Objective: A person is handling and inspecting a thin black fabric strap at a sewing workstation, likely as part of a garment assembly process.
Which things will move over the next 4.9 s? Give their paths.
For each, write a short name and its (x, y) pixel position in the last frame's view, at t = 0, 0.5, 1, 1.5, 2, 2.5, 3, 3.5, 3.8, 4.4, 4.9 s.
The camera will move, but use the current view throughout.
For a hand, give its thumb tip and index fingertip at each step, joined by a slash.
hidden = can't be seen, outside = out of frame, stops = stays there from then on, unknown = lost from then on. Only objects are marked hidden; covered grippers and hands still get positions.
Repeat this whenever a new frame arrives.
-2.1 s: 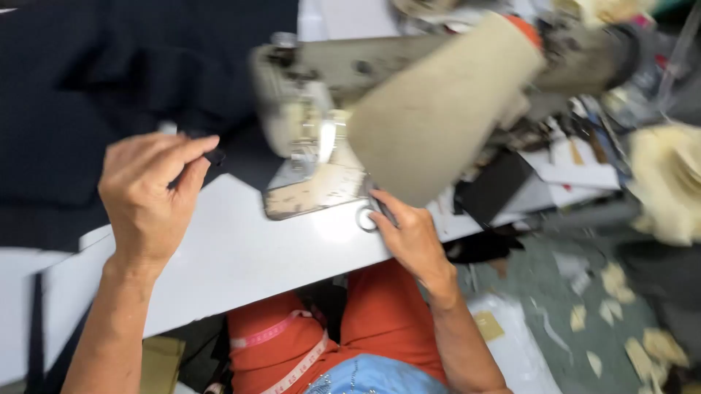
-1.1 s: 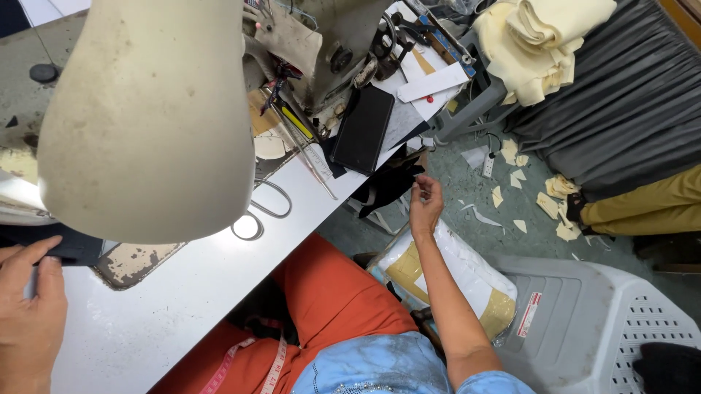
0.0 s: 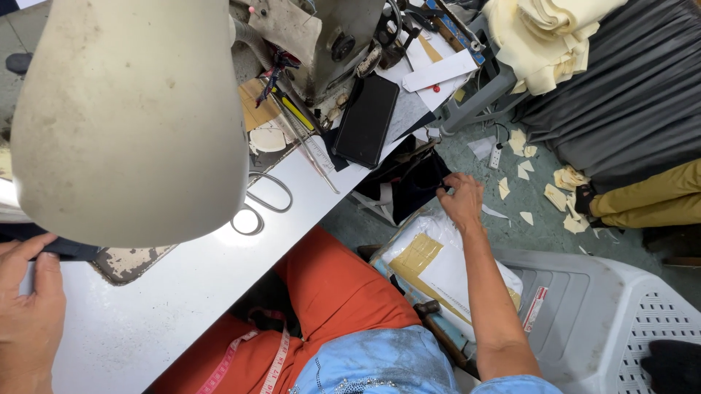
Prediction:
thin black fabric strap: (26, 280) (27, 283) (36, 280) (205, 361) (251, 330) (242, 363) (267, 335) (266, 331) (264, 335) (245, 359) outside
black fabric pouch: (414, 183) (408, 180) (392, 175) (396, 180) (405, 188) (407, 190) (389, 186) (391, 188) (391, 192) (361, 245) (280, 393)
left hand: (42, 256)/(48, 237) (43, 258)/(46, 243) (40, 248)/(49, 238) (315, 277)/(316, 268) (384, 196)/(377, 190) (374, 199)/(373, 197) (371, 202)/(368, 197) (366, 202)/(367, 198) (370, 206)/(368, 210) (380, 217)/(377, 209) (276, 287)/(269, 259)
right hand: (440, 189)/(441, 183) (435, 185)/(437, 177) (405, 172)/(415, 164) (395, 174)/(399, 177) (394, 192)/(396, 191) (415, 182)/(423, 173) (384, 210)/(384, 202) (403, 200)/(400, 202) (406, 195)/(404, 197) unknown

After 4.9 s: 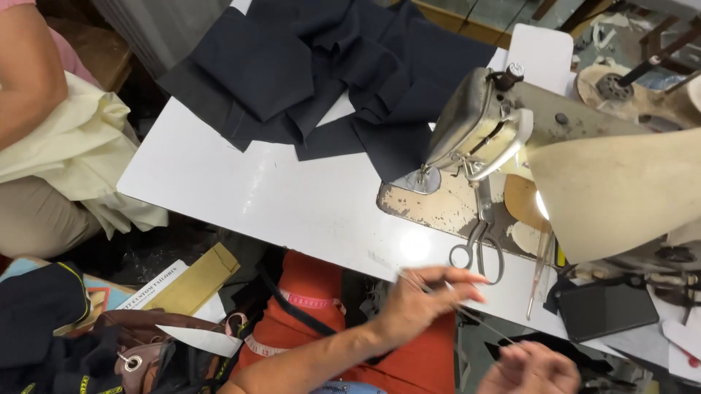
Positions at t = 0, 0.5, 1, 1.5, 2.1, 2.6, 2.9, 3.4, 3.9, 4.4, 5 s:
thin black fabric strap: (307, 318) (297, 313) (297, 306) (296, 303) (296, 303) (373, 312) (367, 290) (359, 228) (347, 222) (356, 191) (352, 179)
thin metal loop turner rod: (476, 318) (429, 281) (420, 278) (414, 276) (418, 281) (411, 261) (393, 260) (392, 245) (400, 244) (410, 192) (409, 297)
left hand: (478, 300)/(487, 283) (410, 241)/(419, 236) (419, 246)/(422, 239) (411, 232)/(409, 216) (409, 238)/(407, 231) (385, 217)/(405, 234) (363, 199)/(388, 230) (336, 42)/(364, 68) unknown
right hand: (555, 373)/(559, 375) (461, 335)/(465, 337) (426, 327)/(429, 324) (417, 330)/(415, 326) (417, 331)/(414, 328) (386, 305)/(384, 290) (367, 319)/(367, 321) (372, 317)/(365, 323) (377, 306)/(376, 308) (378, 265)/(374, 265) (415, 357)/(409, 340)

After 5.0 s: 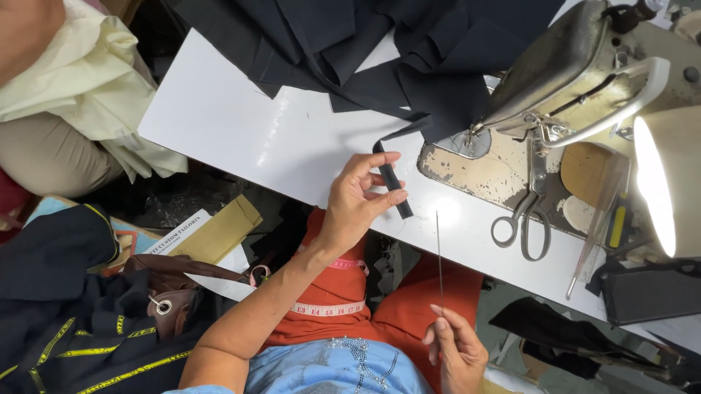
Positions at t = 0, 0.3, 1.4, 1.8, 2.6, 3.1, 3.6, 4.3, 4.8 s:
thin black fabric strap: (394, 135) (394, 133) (398, 139) (414, 157) (392, 161) (403, 162) (426, 177) (411, 180) (440, 176)
thin metal loop turner rod: (439, 263) (425, 265) (420, 282) hidden hidden hidden hidden hidden hidden
left hand: (406, 194)/(401, 161) (409, 189)/(408, 165) (424, 247)/(403, 225) (429, 270)/(413, 234) (413, 255)/(415, 252) (418, 261)/(413, 269) (421, 275)/(410, 286) (420, 274)/(427, 264) (434, 274)/(437, 275)
right hand: (440, 322)/(435, 305) (436, 326)/(431, 310) (420, 312)/(413, 293) (420, 315)/(411, 294) (390, 323)/(381, 323) (401, 317)/(392, 320) (403, 312)/(384, 312) (402, 311)/(392, 315) (413, 308)/(404, 303)

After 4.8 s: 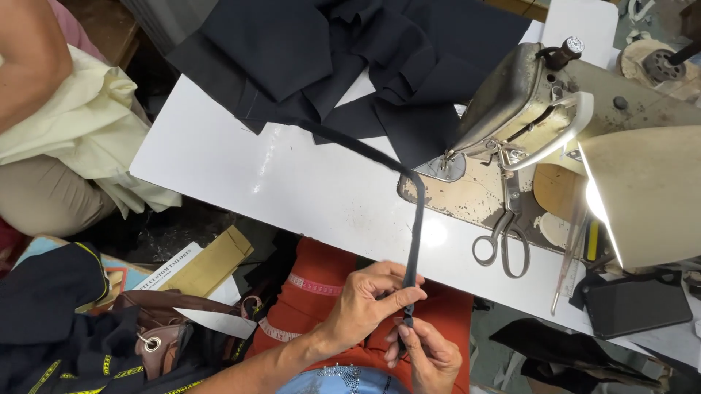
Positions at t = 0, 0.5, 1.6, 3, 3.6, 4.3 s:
thin black fabric strap: (419, 197) (409, 211) (426, 236) (404, 236) (427, 264) (424, 261)
left hand: (418, 291)/(422, 292) (414, 272)/(418, 280) (419, 309)/(417, 319) (413, 274)/(407, 287) (421, 301)/(413, 309) (426, 297)/(423, 298)
right hand: (403, 328)/(394, 324) (400, 327)/(391, 326) (404, 328)/(398, 330) (401, 326)/(393, 327) (411, 323)/(411, 311) (418, 320)/(414, 308)

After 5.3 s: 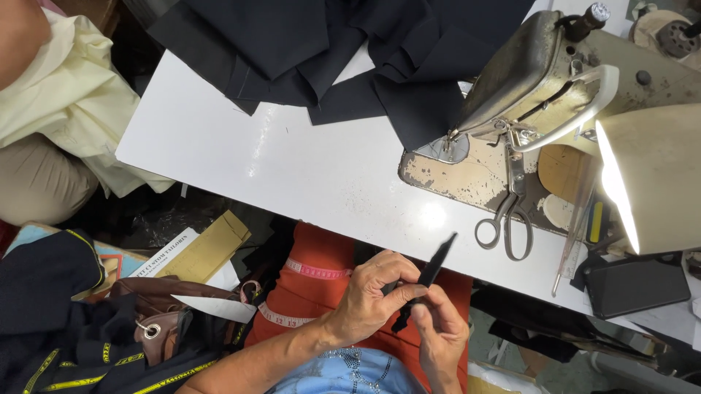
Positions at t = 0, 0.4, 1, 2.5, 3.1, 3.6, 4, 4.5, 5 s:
thin black fabric strap: (428, 276) (419, 262) (419, 272) (425, 282) (420, 276) (410, 275) (409, 276) (401, 270) (404, 278)
left hand: (425, 287)/(416, 290) (421, 284)/(422, 279) (421, 277)/(417, 266) (418, 261)/(412, 267) (412, 256)/(409, 258) (405, 251)/(404, 251) (406, 252)/(403, 251) (399, 250)/(399, 246) (392, 255)/(399, 244)
right hand: (416, 308)/(418, 290) (416, 303)/(410, 302) (419, 305)/(414, 301) (426, 301)/(428, 300) (421, 299)/(419, 299) (410, 305)/(417, 287) (409, 304)/(413, 291) (407, 306)/(408, 293) (415, 312)/(417, 298)

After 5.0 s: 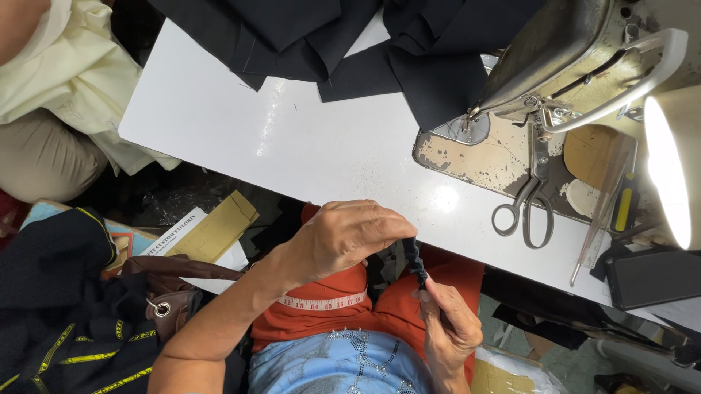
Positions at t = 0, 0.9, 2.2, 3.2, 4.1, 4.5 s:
thin black fabric strap: (414, 260) (418, 255) (418, 276) (419, 272) (417, 281) (422, 288)
left hand: (403, 237)/(411, 227) (411, 218)/(406, 215) (419, 225)/(422, 216) (397, 241)/(417, 242) (394, 259)/(401, 259) (395, 267)/(405, 262)
right hand: (424, 295)/(427, 281) (426, 291)/(432, 279) (423, 302)/(418, 287) (440, 306)/(434, 288) (444, 310)/(433, 296) (445, 313)/(434, 299)

